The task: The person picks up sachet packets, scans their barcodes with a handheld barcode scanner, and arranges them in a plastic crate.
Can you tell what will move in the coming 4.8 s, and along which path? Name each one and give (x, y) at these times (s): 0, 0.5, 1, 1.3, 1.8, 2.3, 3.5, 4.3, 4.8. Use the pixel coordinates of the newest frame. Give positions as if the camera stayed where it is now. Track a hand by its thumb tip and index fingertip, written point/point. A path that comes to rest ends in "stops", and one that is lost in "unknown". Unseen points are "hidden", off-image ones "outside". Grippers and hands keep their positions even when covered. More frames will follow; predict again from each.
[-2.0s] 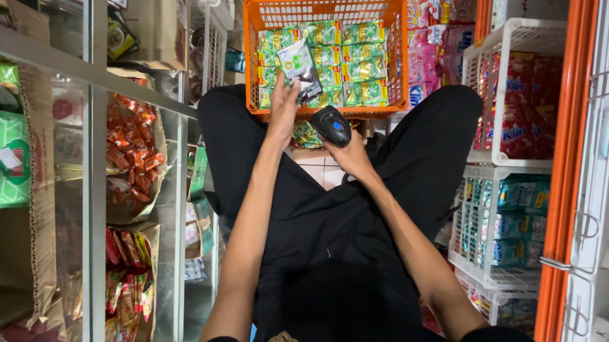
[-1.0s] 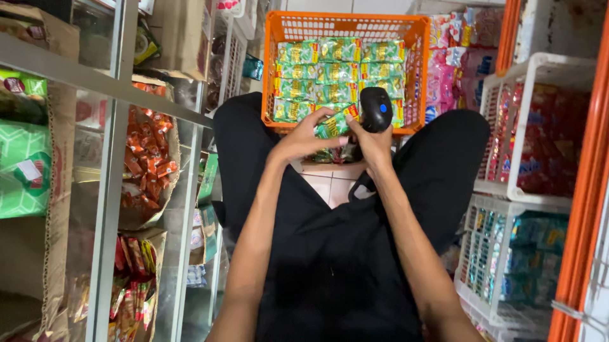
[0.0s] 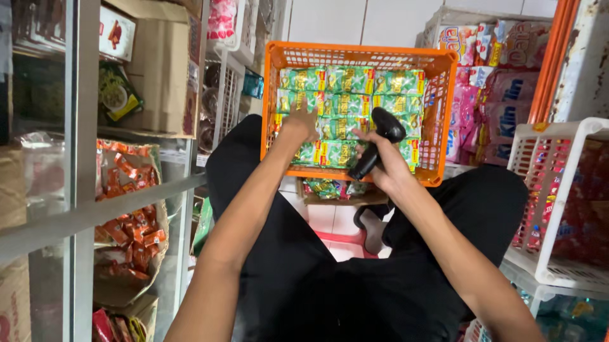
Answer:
black handheld barcode scanner: (380, 136) (405, 139) (415, 238) (408, 228) (413, 214) (423, 216) (421, 219) (466, 171) (485, 149)
green sachet packet: hidden hidden hidden hidden (375, 211) (379, 225) (385, 229) (389, 202) (415, 76)
left hand: (315, 135)/(317, 105) (321, 137)/(322, 116) (347, 207)/(342, 197) (350, 189)/(340, 186) (365, 202)/(353, 201) (370, 219)/(375, 191) (363, 212)/(381, 205) (377, 211)/(386, 170) (413, 99)/(421, 81)
right hand: (365, 136)/(372, 133) (397, 130)/(393, 128) (406, 236)/(405, 231) (402, 221)/(400, 221) (402, 208)/(398, 212) (386, 219)/(395, 213) (394, 220)/(397, 211) (421, 191)/(442, 173) (450, 155)/(460, 155)

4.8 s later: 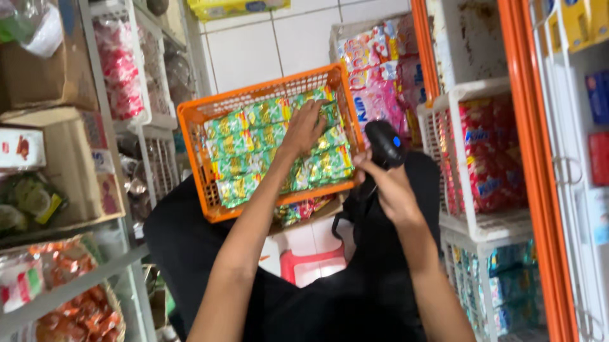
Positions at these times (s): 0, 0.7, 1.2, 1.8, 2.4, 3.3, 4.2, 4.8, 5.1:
black handheld barcode scanner: (383, 147) (394, 159) (392, 150) (382, 129) (368, 151) (382, 152) (374, 200) (347, 243) (345, 257)
orange plastic crate: (272, 141) (275, 156) (273, 152) (263, 137) (277, 158) (277, 157) (276, 151) stops
green sachet packet: hidden hidden hidden hidden hidden hidden (304, 257) (305, 242) (296, 208)
left hand: (323, 120)/(325, 103) (326, 126)/(323, 105) (319, 120)/(321, 98) (269, 206)/(271, 201) (314, 213)/(303, 208) (288, 208)/(259, 201) (288, 215)/(321, 234) (292, 213)/(324, 225) (301, 220)/(300, 203)
right hand: (357, 162)/(365, 159) (373, 166)/(378, 164) (374, 159)/(375, 157) (363, 147)/(370, 132) (349, 169)/(353, 167) (362, 165)/(365, 161) (363, 208)/(364, 199) (313, 262)/(326, 252) (322, 268)/(327, 265)

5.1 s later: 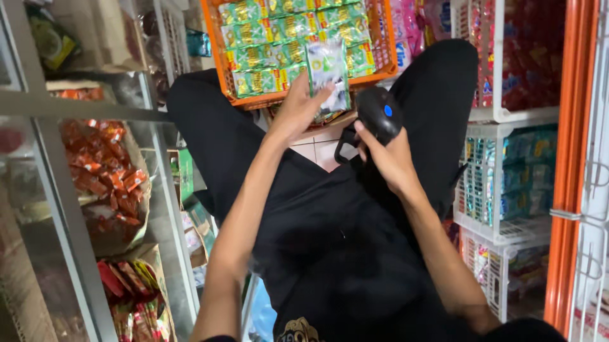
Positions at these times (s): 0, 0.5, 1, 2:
black handheld barcode scanner: (379, 115) (355, 131) (381, 107) (431, 20)
orange plastic crate: (297, 38) (297, 38) (297, 38) (293, 19)
green sachet packet: (327, 74) (314, 63) (349, 119) (343, 15)
left hand: (332, 86)/(330, 71) (319, 75)/(320, 61) (352, 139)/(364, 103) (349, 35)/(347, 8)
right hand: (355, 127)/(359, 126) (338, 144)/(342, 152) (352, 124)/(362, 96) (398, 28)/(408, 30)

